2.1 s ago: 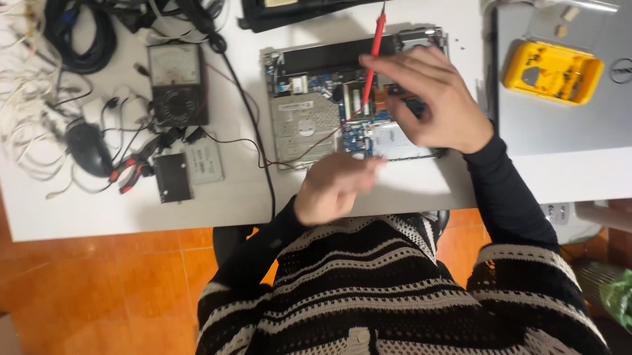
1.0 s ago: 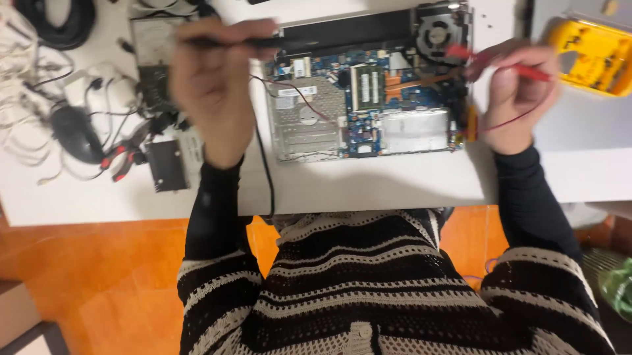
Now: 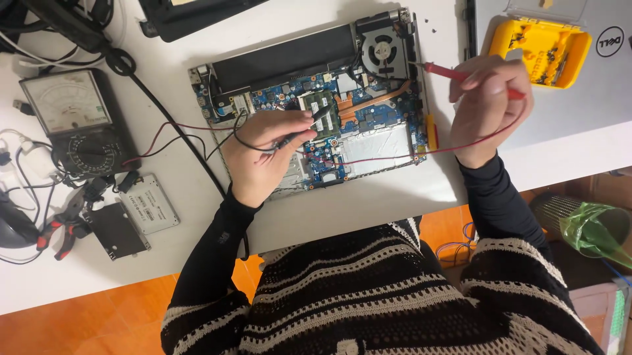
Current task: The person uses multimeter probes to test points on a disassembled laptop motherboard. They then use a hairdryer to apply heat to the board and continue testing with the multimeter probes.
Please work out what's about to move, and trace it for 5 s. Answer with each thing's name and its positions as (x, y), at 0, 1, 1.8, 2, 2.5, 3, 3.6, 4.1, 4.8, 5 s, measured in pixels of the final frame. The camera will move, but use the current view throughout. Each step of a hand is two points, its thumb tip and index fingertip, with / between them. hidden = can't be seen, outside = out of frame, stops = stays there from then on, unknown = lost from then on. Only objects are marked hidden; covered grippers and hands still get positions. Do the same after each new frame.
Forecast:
red multimeter probe: (469, 80) (376, 106) (369, 106) (366, 109) (366, 110) (371, 112) (369, 112) (367, 115) (453, 101) (442, 98)
left hand: (314, 131)/(304, 119) (316, 112)/(310, 99) (314, 119)/(307, 107) (315, 121)/(307, 109) stops
right hand: (502, 76)/(484, 86) (377, 109)/(376, 116) (370, 108)/(368, 115) (370, 114)/(367, 118) (369, 113)/(368, 118) (368, 116)/(370, 121) (368, 117)/(372, 123) (366, 117)/(371, 122) (479, 97)/(456, 113) (460, 90)/(446, 112)

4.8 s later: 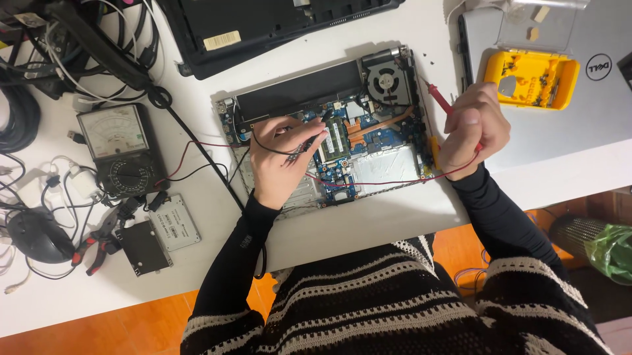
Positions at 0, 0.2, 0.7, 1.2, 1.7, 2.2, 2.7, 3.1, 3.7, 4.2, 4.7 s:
red multimeter probe: (451, 113) (441, 111) (401, 125) (398, 128) (389, 133) (388, 139) (390, 139) (391, 138) (393, 137) (393, 138) (406, 128)
right hand: (474, 109)/(456, 125) (456, 103)/(446, 124) (402, 118)/(402, 135) (394, 124)/(399, 138) (388, 133)/(392, 143) (386, 137)/(389, 146) (387, 137)/(391, 146) (388, 137)/(391, 147) (389, 136)/(393, 147) (390, 137)/(393, 148) (404, 122)/(405, 139)

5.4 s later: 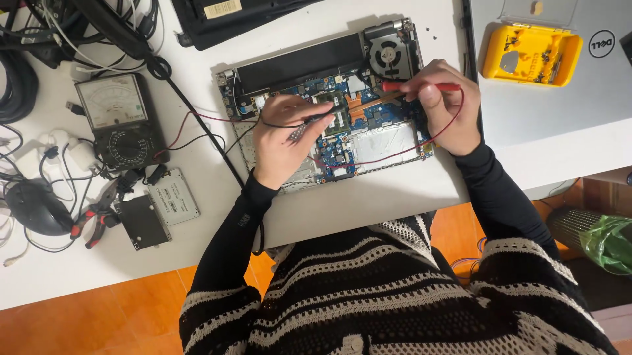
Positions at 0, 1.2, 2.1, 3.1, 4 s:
red multimeter probe: (417, 87) (400, 94) (400, 98) stops
right hand: (420, 91)/(408, 87) (402, 87)/(393, 97) (400, 91)/(394, 98) stops

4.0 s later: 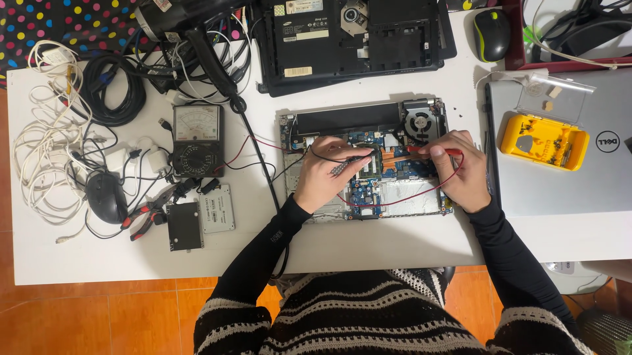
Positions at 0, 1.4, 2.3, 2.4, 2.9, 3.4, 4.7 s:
red multimeter probe: (432, 151) (433, 151) (454, 145) (461, 143) (490, 141) (456, 145) (451, 151)
black multimeter probe: (354, 158) (354, 157) (371, 143) (375, 142) (375, 145) (369, 148) (372, 153)
left hand: (366, 163)/(367, 150) (365, 162)/(365, 150) (389, 150)/(391, 138) (390, 148)/(393, 138) (386, 149)/(389, 139) (387, 153)/(387, 142) (386, 157)/(389, 148)
right hand: (430, 146)/(425, 152) (431, 147)/(427, 153) (459, 139)/(446, 148) (471, 138)/(456, 146) (513, 143)/(483, 146) (463, 142)/(449, 147) (461, 143)/(448, 154)

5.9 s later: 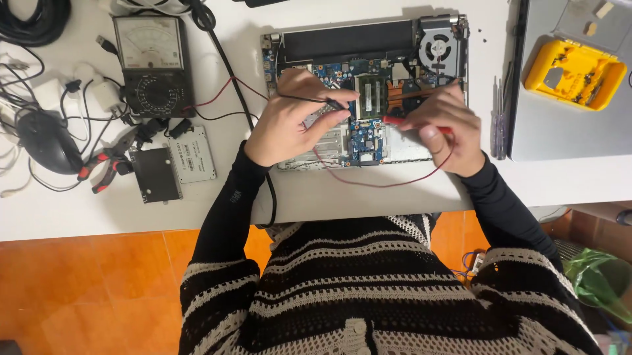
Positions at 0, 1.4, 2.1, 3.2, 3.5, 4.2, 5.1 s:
red multimeter probe: (415, 125) (386, 151) (366, 158) (359, 146) (358, 150) stops
left hand: (346, 115)/(351, 97) (344, 107)/(343, 96) (356, 112)/(357, 99) (354, 105)/(353, 93) stops
right hand: (427, 126)/(412, 127) (381, 172)/(377, 152) (360, 180)/(358, 160) (355, 167)/(343, 158) (352, 171)/(341, 164) (354, 169)/(340, 162) (348, 175)/(336, 167)

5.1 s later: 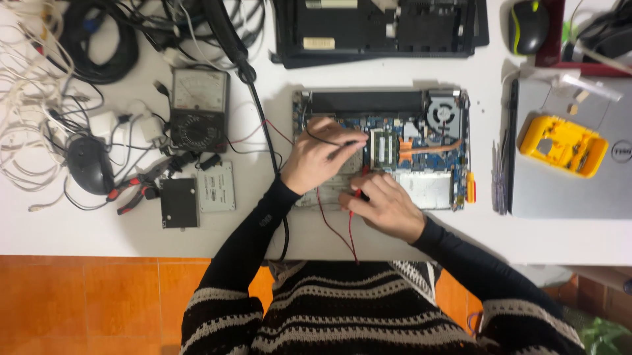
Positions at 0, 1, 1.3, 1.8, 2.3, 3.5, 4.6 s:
red multimeter probe: (360, 186) (444, 161) (427, 177) (416, 173) (419, 171) (407, 180) (434, 169)
black multimeter probe: (349, 144) (351, 151) (350, 162) (353, 169) (352, 168) (348, 170) (365, 164)
left hand: (360, 147)/(362, 137) (362, 158)/(363, 153) (364, 170)/(365, 162) (363, 176)/(371, 168) (362, 176)/(370, 167) (358, 180)/(367, 171) (380, 169)/(384, 160)
right hand: (353, 209)/(343, 201) (446, 182)/(440, 163) (432, 179)/(424, 177) (412, 178)/(412, 179) (416, 173)/(417, 176) (400, 189)/(400, 182) (433, 165)/(430, 173)

